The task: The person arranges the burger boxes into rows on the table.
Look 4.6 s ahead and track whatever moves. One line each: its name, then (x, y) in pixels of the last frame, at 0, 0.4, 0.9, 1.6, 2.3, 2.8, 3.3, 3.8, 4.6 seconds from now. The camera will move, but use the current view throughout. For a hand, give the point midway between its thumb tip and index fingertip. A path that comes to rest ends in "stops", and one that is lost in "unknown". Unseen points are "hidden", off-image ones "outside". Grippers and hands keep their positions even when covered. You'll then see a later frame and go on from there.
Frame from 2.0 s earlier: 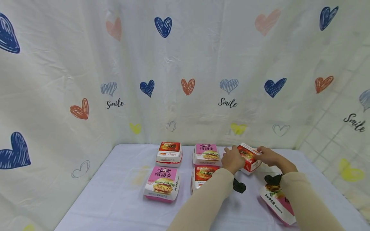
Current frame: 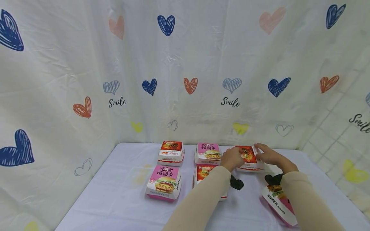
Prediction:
right hand: (261, 151) (261, 152) (262, 154) (264, 156) (263, 155) (262, 155) (262, 155) (261, 155) (269, 152)

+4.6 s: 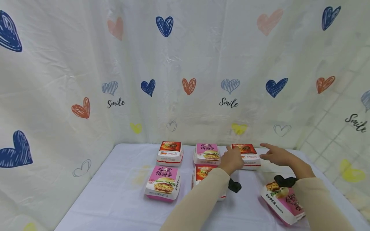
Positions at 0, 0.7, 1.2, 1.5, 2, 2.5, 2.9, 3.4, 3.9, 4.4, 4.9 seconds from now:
pink and white burger box: (283, 202) (283, 202) (286, 202) (285, 201) (278, 196) (274, 193) (272, 192) (270, 192) (268, 191) (267, 191) (265, 190)
left hand: (246, 157) (275, 182) (278, 192) (275, 192) (269, 189) (264, 185) (261, 182) (258, 183) (264, 186) (264, 188) (261, 189)
right hand: (267, 151) (290, 166) (291, 181) (286, 180) (280, 177) (276, 175) (275, 175) (273, 174) (271, 173) (271, 174) (272, 176)

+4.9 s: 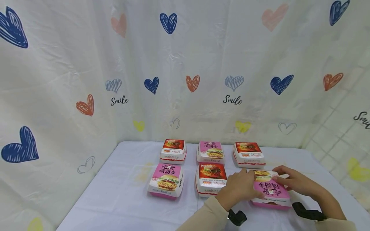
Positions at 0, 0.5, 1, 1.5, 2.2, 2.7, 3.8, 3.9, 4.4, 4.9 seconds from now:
pink and white burger box: (269, 189) (267, 187) (267, 187) (267, 186) (266, 185) (266, 184) (263, 184) stops
left hand: (266, 188) (261, 185) (259, 185) (262, 183) (266, 183) (266, 181) (265, 178) (264, 178) (262, 176) (260, 175)

